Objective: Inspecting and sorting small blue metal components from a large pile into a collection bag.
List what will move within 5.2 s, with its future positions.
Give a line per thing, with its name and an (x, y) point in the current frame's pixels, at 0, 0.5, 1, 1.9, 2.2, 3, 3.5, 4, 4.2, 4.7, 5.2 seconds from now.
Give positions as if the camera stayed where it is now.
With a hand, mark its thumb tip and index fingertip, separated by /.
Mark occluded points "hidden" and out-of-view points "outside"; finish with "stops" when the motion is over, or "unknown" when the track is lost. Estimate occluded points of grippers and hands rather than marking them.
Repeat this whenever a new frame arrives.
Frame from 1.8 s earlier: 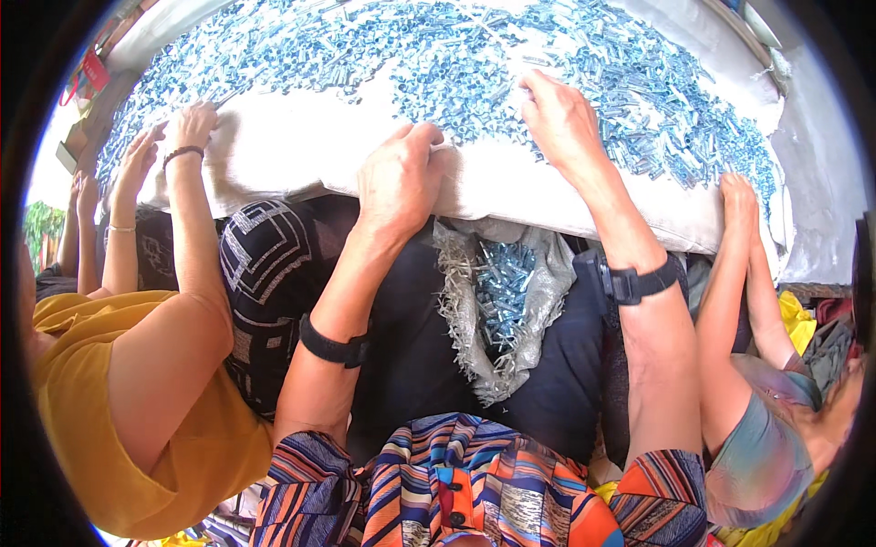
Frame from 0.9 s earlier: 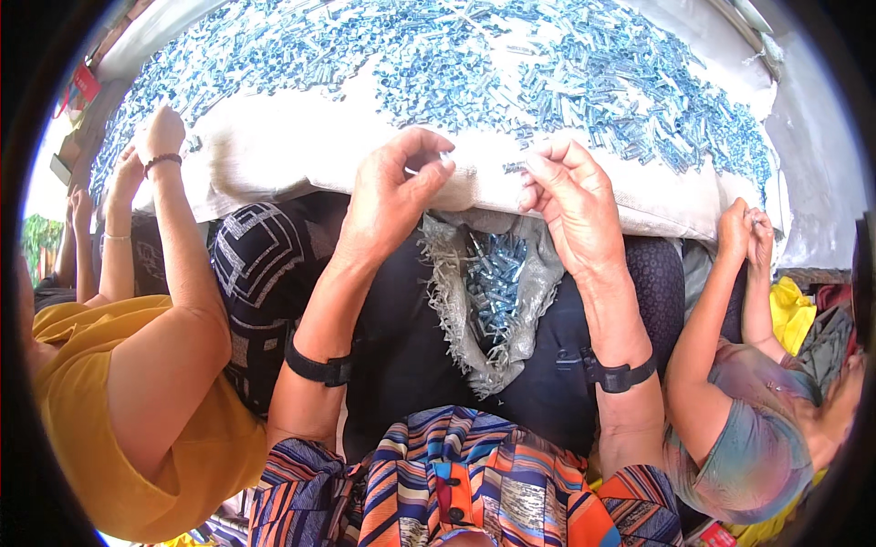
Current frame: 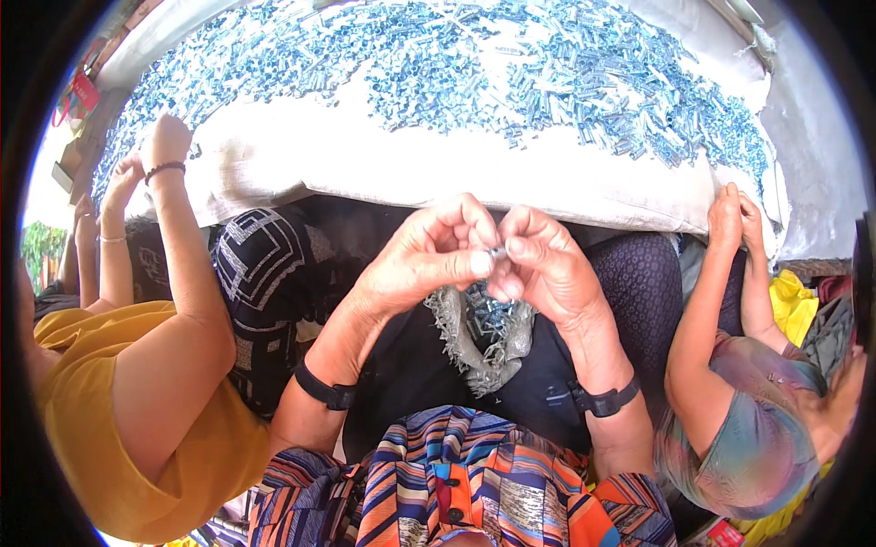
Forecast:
blue metal sleeve: (500, 254) (505, 277) hidden hidden hidden hidden hidden hidden hidden hidden hidden
blue metal sleeve: hidden hidden hidden (516, 170) (515, 190) (518, 228) hidden hidden hidden hidden hidden
small blue metal nut: hidden hidden hidden (488, 176) (501, 189) hidden hidden hidden hidden hidden hidden
blue metal sleeve: hidden hidden hidden hidden hidden hidden hidden hidden (508, 91) (508, 188) (513, 231)
small blue metal nut: hidden hidden hidden hidden hidden hidden hidden hidden hidden (491, 185) (505, 229)
left hand: (488, 260)/(487, 246) (472, 207)/(470, 196) (464, 140)/(464, 127) (475, 171)/(483, 165) (488, 185)/(492, 185) (502, 221)/(498, 225) (433, 140)/(429, 122) (445, 143)/(434, 144) (440, 135)/(433, 134) (479, 182)/(489, 179) (497, 230)/(502, 221)
right hand: (518, 238)/(514, 247) (521, 258)/(516, 264) (499, 87)/(493, 79) (540, 163)/(532, 163) (543, 184)/(536, 182) (540, 216)/(531, 225) (531, 175)/(537, 183) (507, 85)/(512, 79) (518, 109)/(521, 101) (526, 196)/(520, 193) (530, 231)/(520, 240)

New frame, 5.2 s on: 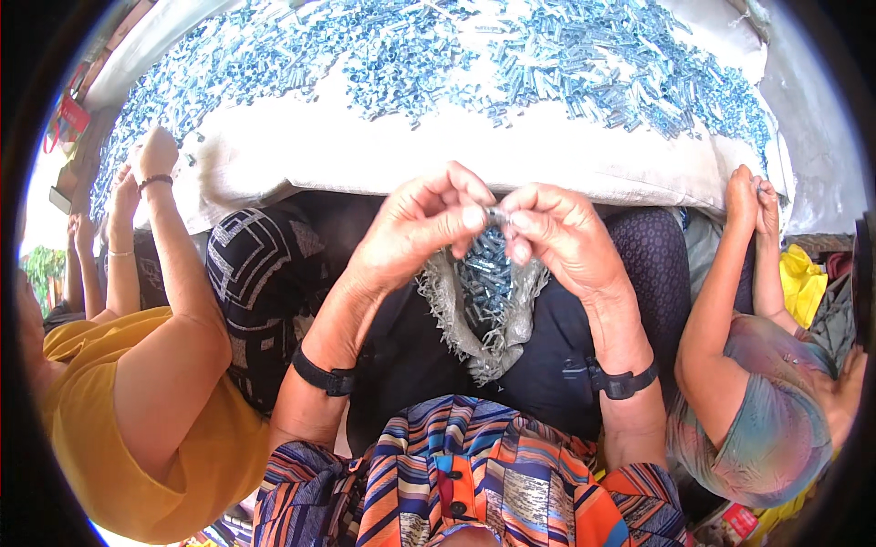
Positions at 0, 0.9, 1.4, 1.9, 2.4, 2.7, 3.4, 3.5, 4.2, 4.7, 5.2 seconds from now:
blue metal sleeve: hidden hidden (487, 69) (489, 157) (508, 170) (506, 193) (495, 186) (495, 188) (494, 235) hidden hidden
small blue metal nut: hidden hidden (404, 122) (475, 152) (494, 170) (490, 174) (480, 183) (482, 187) hidden hidden hidden
left hand: (480, 215)/(486, 204) (413, 130)/(406, 124) (401, 126)/(400, 124) (461, 151)/(468, 153) (486, 169)/(488, 167) (497, 197)/(494, 190) (467, 182)/(476, 177) (471, 185)/(478, 182) (485, 235)/(483, 229) (435, 127)/(431, 111) (426, 120)/(419, 111)
right hand: (516, 213)/(507, 223) (499, 81)/(504, 78) (501, 78)/(504, 70) (498, 149)/(482, 141) (538, 161)/(529, 162) (531, 179)/(515, 182) unknown

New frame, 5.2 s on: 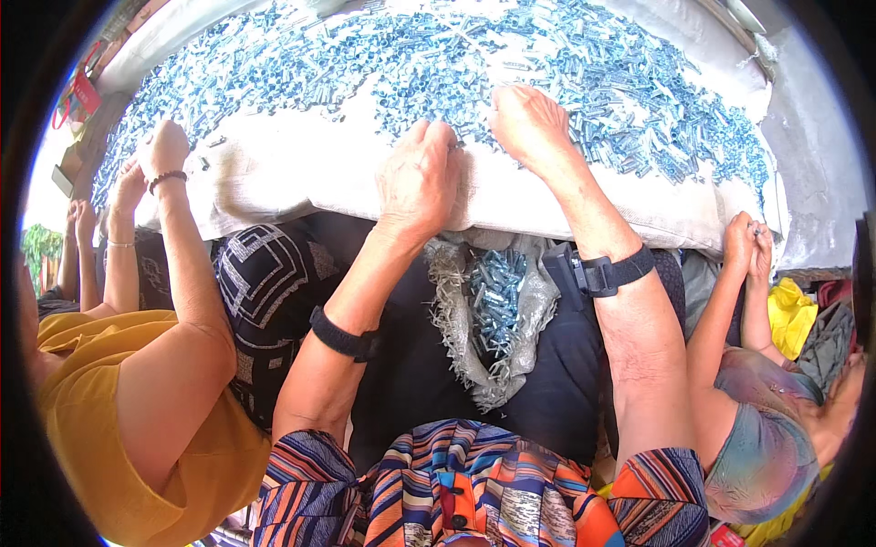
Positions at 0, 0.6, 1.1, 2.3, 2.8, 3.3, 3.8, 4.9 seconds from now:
blue metal sleeve: hidden (512, 197) (529, 228) hidden hidden hidden hidden hidden
small blue metal nut: hidden (487, 195) (515, 225) hidden hidden hidden hidden hidden
blue metal sleeve: hidden hidden hidden hidden (569, 147) (555, 204) (545, 218) hidden
small blue metal nut: hidden hidden hidden hidden hidden (510, 180) (532, 213) hidden
left hand: (452, 153)/(447, 143) (478, 193)/(486, 179) (503, 217)/(503, 220) (492, 148)/(480, 139) (477, 151)/(471, 142) (506, 182)/(506, 180) (523, 210)/(524, 207) (487, 148)/(492, 134)
right hand: (498, 111)/(508, 113) (535, 193)/(530, 202) (554, 227)/(546, 227) (551, 116)/(557, 105) (572, 159)/(567, 136) (579, 205)/(576, 205) (570, 220)/(566, 216) (547, 129)/(553, 119)

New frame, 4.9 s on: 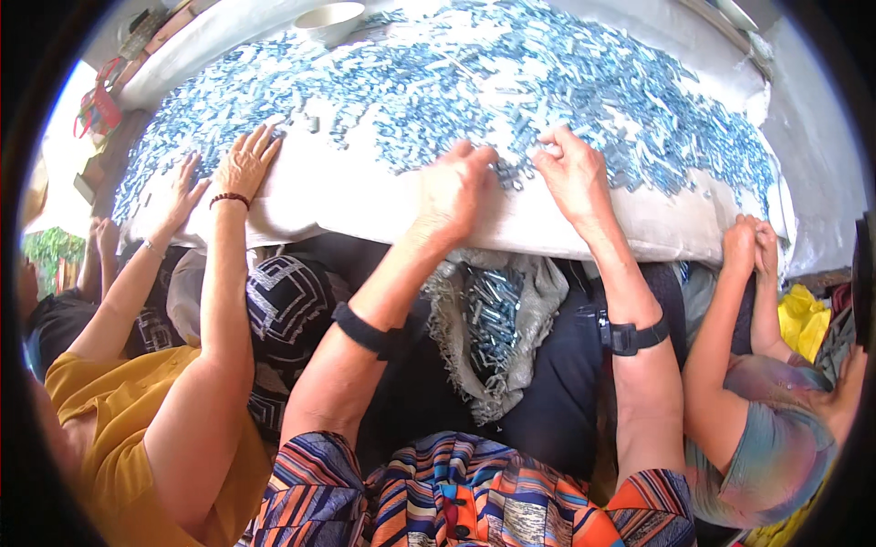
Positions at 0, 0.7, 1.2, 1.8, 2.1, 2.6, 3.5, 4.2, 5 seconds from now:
blue metal sleeve: hidden hidden (530, 197) (532, 258) (529, 272) (509, 288) hidden hidden hidden
small blue metal nut: hidden hidden (485, 196) (519, 254) hidden hidden hidden hidden hidden
blue metal sleeve: hidden hidden hidden hidden hidden hidden hidden (523, 217) (508, 284)
left hand: (482, 176)/(487, 162) (496, 163)/(490, 159) (480, 201)/(493, 193) (510, 247)/(509, 252) (515, 263)/(509, 270) (493, 246)/(488, 249) (498, 179)/(490, 175) (503, 217)/(502, 212) (498, 276)/(495, 266)
right hand: (537, 154)/(544, 144) (546, 146)/(539, 120) (546, 206)/(536, 195) (552, 259)/(543, 257) (550, 270)/(536, 269) (539, 272)/(522, 278) (528, 152)/(538, 143) (549, 210)/(545, 211) (536, 263)/(530, 269)

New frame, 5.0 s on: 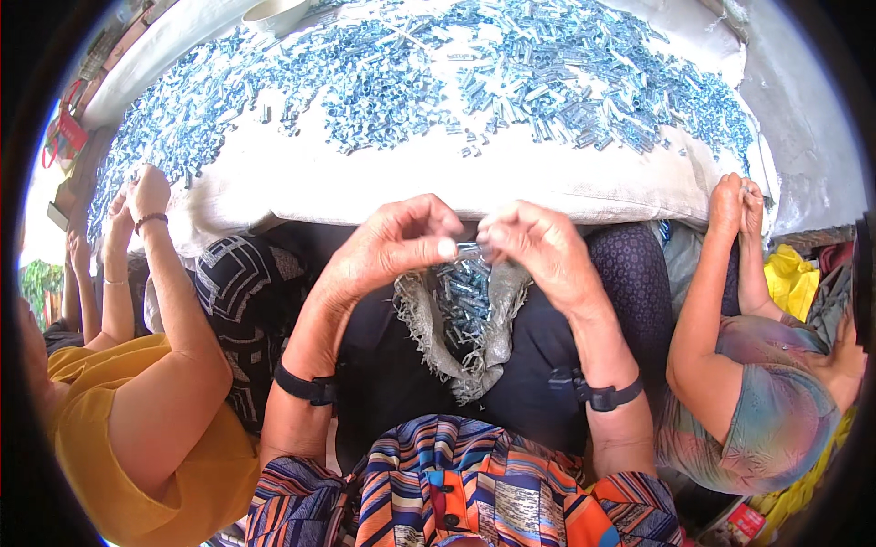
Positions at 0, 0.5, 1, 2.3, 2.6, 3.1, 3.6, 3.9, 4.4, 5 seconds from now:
blue metal sleeve: hidden hidden hidden (494, 215) (491, 243) hidden hidden hidden hidden hidden
blue metal sleeve: hidden hidden hidden hidden hidden hidden (522, 140) (497, 191) (488, 220) hidden
small blue metal nut: hidden hidden hidden hidden hidden hidden (455, 153) (469, 187) (478, 217) hidden
left hand: (455, 242)/(453, 232) (438, 139)/(439, 124) (445, 124)/(438, 117) (474, 208)/(474, 209) (476, 241)/(480, 236) (449, 166)/(444, 153) (452, 158)/(451, 157) (460, 185)/(459, 185) (471, 210)/(469, 215) (447, 224)/(437, 220)
right hand: (496, 225)/(491, 232) (520, 112)/(522, 108) (523, 113)/(527, 106) (523, 214)/(513, 213) (518, 234)/(502, 240) (548, 130)/(541, 124) (523, 153)/(523, 144) (511, 195)/(502, 191) (505, 221)/(499, 220) (531, 189)/(533, 185)

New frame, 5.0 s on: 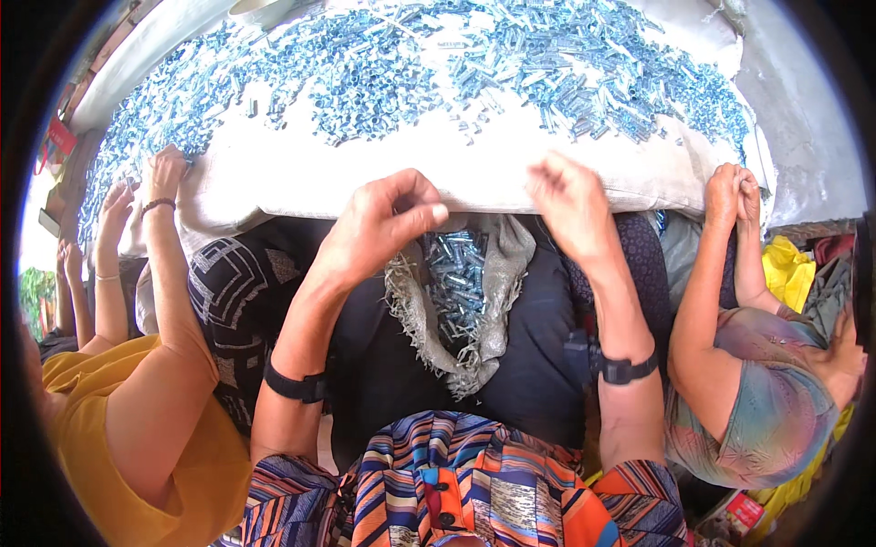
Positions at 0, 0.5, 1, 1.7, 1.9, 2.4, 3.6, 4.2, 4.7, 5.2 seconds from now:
blue metal sleeve: hidden hidden (525, 135) (473, 195) (474, 196) (470, 266) hidden hidden hidden hidden
small blue metal nut: hidden hidden (438, 140) (456, 190) (458, 191) hidden hidden hidden hidden hidden
blue metal sleeve: hidden hidden hidden hidden hidden hidden (506, 153) (482, 191) (472, 237) hidden
small blue metal nut: hidden hidden hidden hidden hidden hidden (465, 155) (466, 192) hidden hidden
left hand: (439, 216)/(429, 213) (469, 145)/(448, 135) (434, 147)/(430, 133) (445, 186)/(450, 182) (446, 193)/(454, 187) (463, 279)/(455, 261) (457, 153)/(456, 152) (451, 184)/(455, 188) (449, 232)/(456, 229) (459, 151)/(448, 147)
right hand: (526, 179)/(527, 176) (543, 121)/(552, 113) (533, 150)/(536, 143) (496, 198)/(489, 197) (501, 198)/(492, 199) (492, 254)/(480, 262) (531, 143)/(525, 144) (512, 189)/(509, 188) (498, 232)/(488, 237) (579, 135)/(581, 131)

